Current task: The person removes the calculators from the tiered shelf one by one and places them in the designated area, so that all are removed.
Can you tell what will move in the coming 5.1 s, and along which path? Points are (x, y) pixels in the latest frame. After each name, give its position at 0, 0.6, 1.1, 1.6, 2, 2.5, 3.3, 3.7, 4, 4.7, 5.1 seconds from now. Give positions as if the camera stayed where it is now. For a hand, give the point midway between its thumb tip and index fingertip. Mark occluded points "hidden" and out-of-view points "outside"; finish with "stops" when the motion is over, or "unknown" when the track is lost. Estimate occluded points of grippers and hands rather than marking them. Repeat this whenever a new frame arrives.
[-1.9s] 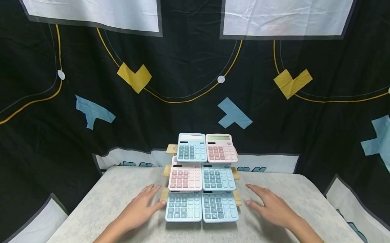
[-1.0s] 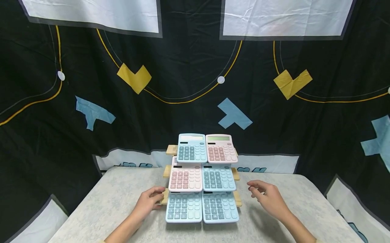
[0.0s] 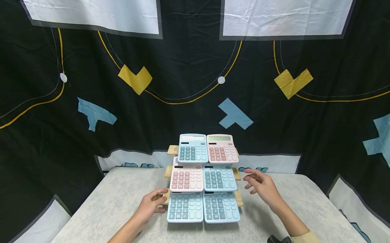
right hand: (240, 172) (239, 158) (237, 154) (234, 153) (233, 153) (231, 153) (230, 155) (230, 155) (230, 155) (231, 155) (234, 154)

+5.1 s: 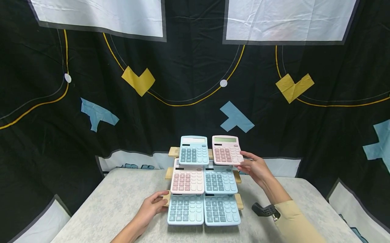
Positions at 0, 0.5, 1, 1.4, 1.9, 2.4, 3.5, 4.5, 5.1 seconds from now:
pink calculator: (227, 151) (233, 150) (239, 151) (245, 153) (252, 155) (260, 158) (273, 169) (278, 179) (279, 183)
right hand: (235, 157) (241, 157) (247, 157) (253, 158) (260, 161) (269, 165) (282, 177) (288, 186) (290, 190)

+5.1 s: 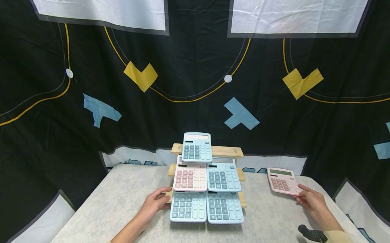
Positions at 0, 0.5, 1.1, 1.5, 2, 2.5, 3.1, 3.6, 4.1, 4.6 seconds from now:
right hand: (295, 189) (297, 190) (297, 190) (298, 190) (298, 192) (299, 192) (301, 188) (296, 183) (284, 176) (272, 170)

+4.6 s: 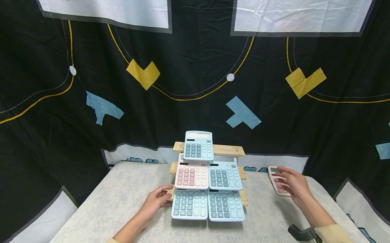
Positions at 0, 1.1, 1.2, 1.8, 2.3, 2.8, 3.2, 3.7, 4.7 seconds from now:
right hand: (273, 169) (246, 158) (243, 157) (228, 154) (217, 153) (212, 153) (209, 153) stops

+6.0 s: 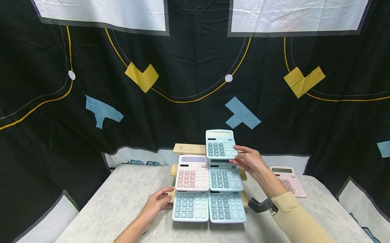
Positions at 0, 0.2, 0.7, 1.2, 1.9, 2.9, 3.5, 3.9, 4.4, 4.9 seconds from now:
light blue calculator: (221, 144) (225, 144) (235, 146) (244, 146) (256, 149) (266, 162) (263, 170) (261, 173) (259, 176) (259, 177)
right hand: (230, 151) (234, 151) (244, 152) (253, 153) (265, 157) (274, 171) (272, 178) (270, 181) (267, 183) (268, 184)

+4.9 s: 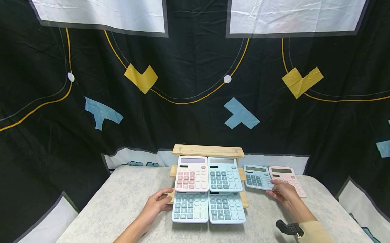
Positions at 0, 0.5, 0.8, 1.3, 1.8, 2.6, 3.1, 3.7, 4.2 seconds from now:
right hand: (268, 185) (270, 185) (272, 186) (273, 188) (274, 190) (262, 184) (253, 180) (241, 178) (235, 179)

